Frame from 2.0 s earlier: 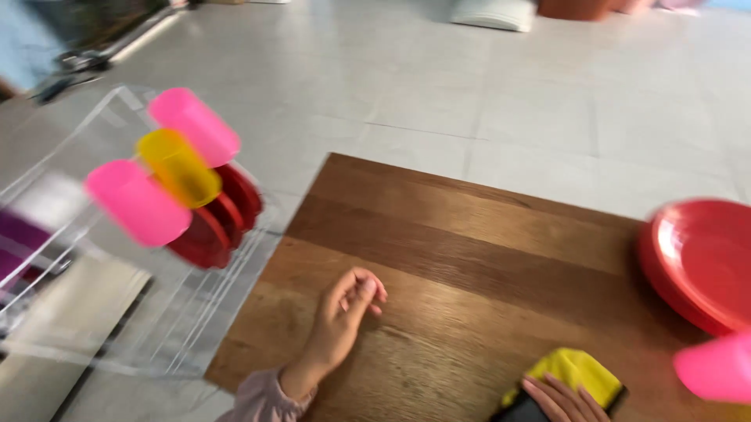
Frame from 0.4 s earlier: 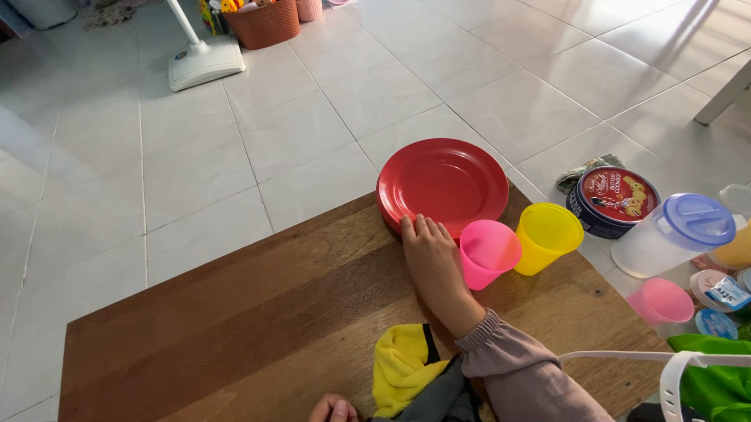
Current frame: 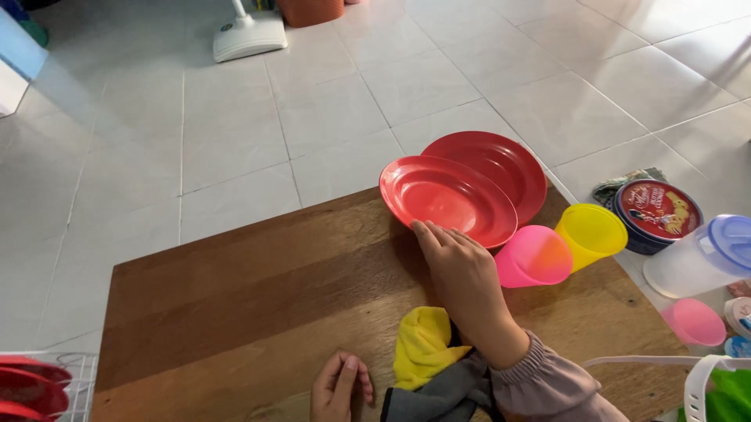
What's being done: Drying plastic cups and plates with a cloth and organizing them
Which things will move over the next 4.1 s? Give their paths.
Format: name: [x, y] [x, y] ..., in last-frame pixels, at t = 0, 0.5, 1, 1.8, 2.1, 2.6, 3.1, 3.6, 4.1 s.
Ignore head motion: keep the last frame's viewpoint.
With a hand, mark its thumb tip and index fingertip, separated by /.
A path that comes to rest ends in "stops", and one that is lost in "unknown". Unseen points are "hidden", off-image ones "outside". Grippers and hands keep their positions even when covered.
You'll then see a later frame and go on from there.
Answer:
red plastic plate: [448, 203] [327, 312] [328, 319] [363, 354] [366, 351] [368, 354] [325, 327] [352, 357] [369, 354]
yellow and grey cloth: [434, 369] [434, 369] [436, 371] [352, 330] [345, 348] [347, 351] [358, 378] [383, 301] [351, 378]
left hand: [352, 357]/[364, 375] [292, 335]/[308, 315] [263, 320]/[292, 302] [287, 324]/[326, 311] [286, 326]/[326, 310] [289, 328]/[328, 312] [243, 320]/[289, 299] [280, 323]/[318, 315] [292, 332]/[330, 330]
right hand: [437, 255]/[418, 226] [360, 388]/[333, 373] [448, 412]/[400, 350] [348, 372]/[307, 314] [328, 393]/[297, 337] [325, 396]/[299, 341] [338, 413]/[308, 350] [366, 334]/[345, 283] [350, 419]/[300, 361]

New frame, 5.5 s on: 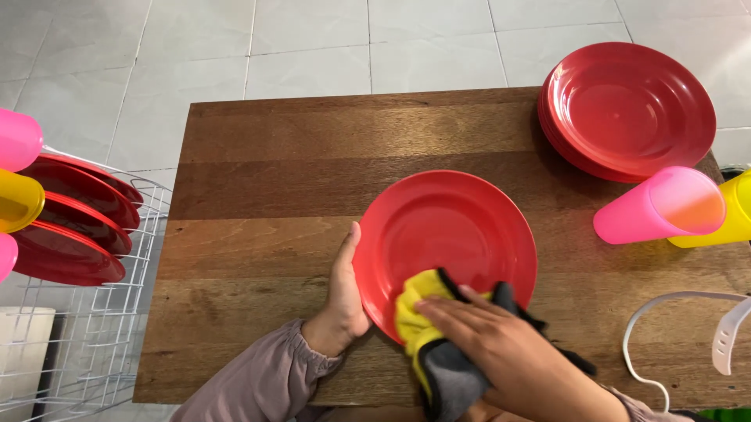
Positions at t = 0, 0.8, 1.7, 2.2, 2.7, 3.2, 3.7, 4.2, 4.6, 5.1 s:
red plastic plate: [445, 258] [443, 261] [455, 284] [458, 286] [459, 289] [426, 248] [442, 257] [428, 244] [443, 265] [437, 253]
yellow and grey cloth: [452, 340] [430, 337] [427, 264] [426, 265] [443, 253] [481, 315] [396, 300] [488, 310] [484, 230] [421, 331]
left hand: [355, 224]/[396, 219] [356, 225]/[393, 219] [356, 227]/[421, 230] [356, 229]/[424, 231] [375, 233]/[420, 231] [339, 221]/[375, 209] [355, 226]/[396, 239] [341, 222]/[376, 209] [357, 229]/[402, 224] [346, 227]/[387, 219]
right hand: [479, 382]/[420, 306] [437, 369]/[395, 309] [442, 281]/[406, 234] [440, 277]/[406, 236] [451, 266]/[419, 226] [490, 338]/[454, 285] [403, 312]/[367, 271] [509, 357]/[461, 286] [483, 253]/[459, 199] [427, 354]/[386, 306]

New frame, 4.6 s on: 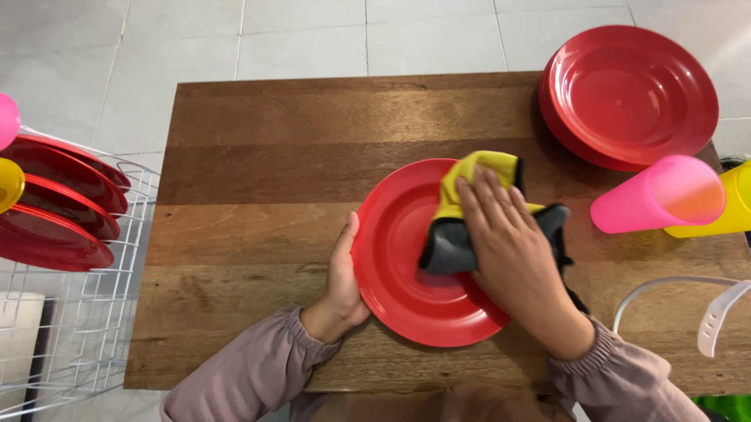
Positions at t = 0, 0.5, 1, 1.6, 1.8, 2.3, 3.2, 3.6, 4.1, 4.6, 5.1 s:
red plastic plate: [441, 252] [435, 240] [439, 248] [431, 235] [427, 231] [451, 271] [438, 241] [453, 266] [433, 246] [442, 252] [444, 262]
yellow and grey cloth: [483, 217] [417, 318] [479, 244] [447, 319] [500, 275] [417, 260] [440, 335] [413, 260] [504, 262] [405, 305] [480, 229]
left hand: [353, 215]/[399, 211] [341, 213]/[384, 205] [348, 217]/[393, 208] [340, 210]/[376, 201] [336, 209]/[372, 198] [358, 222]/[411, 215] [342, 214]/[387, 204] [364, 222]/[408, 218] [345, 213]/[385, 207] [347, 219]/[401, 223] [357, 221]/[399, 217]
right hand: [482, 241]/[459, 185] [424, 341]/[382, 294] [481, 293]/[450, 219] [461, 340]/[413, 298] [510, 311]/[471, 252] [427, 269]/[389, 229] [458, 371]/[402, 324] [422, 268]/[383, 236] [514, 299]/[476, 237] [411, 316]/[373, 274] [486, 261]/[463, 201]

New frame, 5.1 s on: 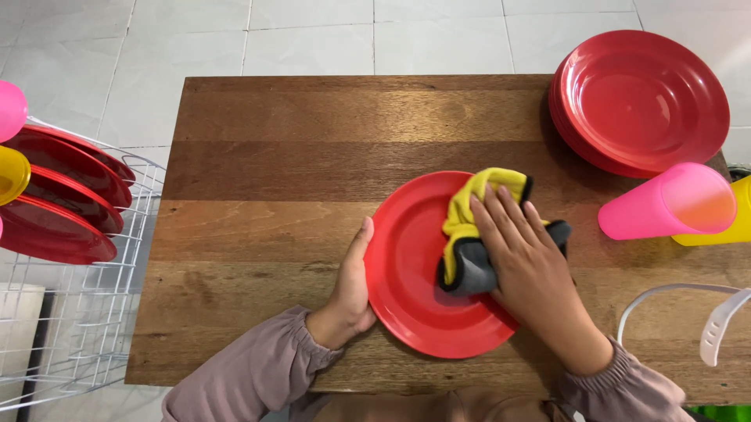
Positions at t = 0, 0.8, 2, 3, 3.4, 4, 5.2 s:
red plastic plate: [453, 264] [455, 267] [464, 281] [441, 252] [465, 285] [446, 252] [439, 244]
yellow and grey cloth: [489, 232] [421, 272] [447, 238] [520, 264] [449, 280] [478, 339] [460, 337]
left hand: [366, 220]/[408, 217] [371, 221]/[419, 220] [380, 224]/[430, 225] [354, 215]/[398, 212] [382, 230]/[432, 231] [350, 213]/[397, 213] [350, 219]/[390, 216]
right hand: [495, 264]/[473, 203] [443, 290]/[404, 241] [458, 275]/[444, 208] [517, 310]/[516, 232] [455, 327]/[422, 247] [480, 365]/[447, 316] [461, 353]/[427, 329]

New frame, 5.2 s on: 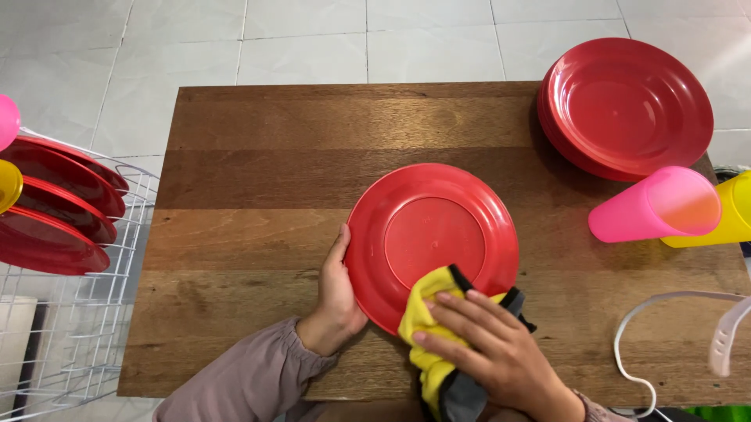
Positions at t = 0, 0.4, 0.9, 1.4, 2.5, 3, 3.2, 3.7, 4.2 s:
red plastic plate: [432, 249] [433, 264] [445, 292] [428, 246] [433, 253] [434, 262] [438, 269] [452, 293] [422, 248]
yellow and grey cloth: [453, 340] [511, 257] [400, 242] [444, 351] [441, 346] [520, 265] [486, 242] [422, 273] [477, 315]
left hand: [344, 224]/[384, 221] [350, 224]/[387, 221] [357, 228]/[409, 235] [340, 219]/[383, 213] [350, 222]/[389, 218] [347, 221]/[382, 218] [354, 226]/[392, 227] [368, 235]/[420, 238] [332, 221]/[371, 210]
right hand: [454, 356]/[421, 333] [495, 272]/[512, 216] [414, 278]/[379, 191] [426, 354]/[399, 347] [437, 363]/[404, 343] [505, 277]/[537, 223] [480, 256]/[478, 201] [429, 279]/[397, 239] [479, 318]/[472, 286]

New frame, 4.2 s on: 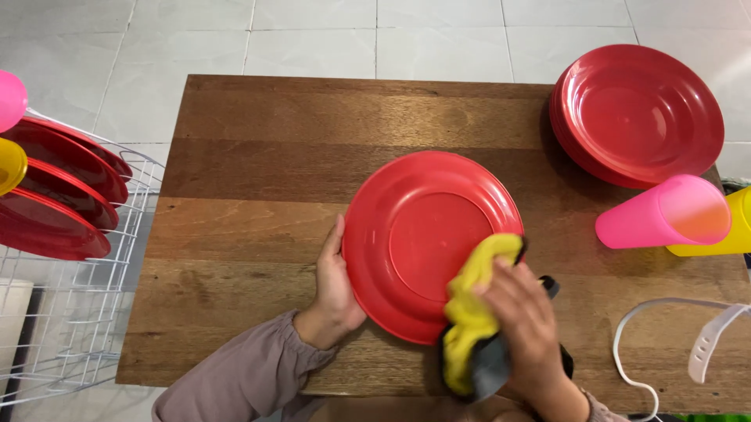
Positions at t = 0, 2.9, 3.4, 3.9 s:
red plastic plate: [434, 247] outside outside outside
yellow and grey cloth: [485, 316] hidden hidden [474, 278]
left hand: [342, 218]/[380, 208] [9, 243]/outside [59, 219]/[37, 225] [245, 243]/[255, 243]

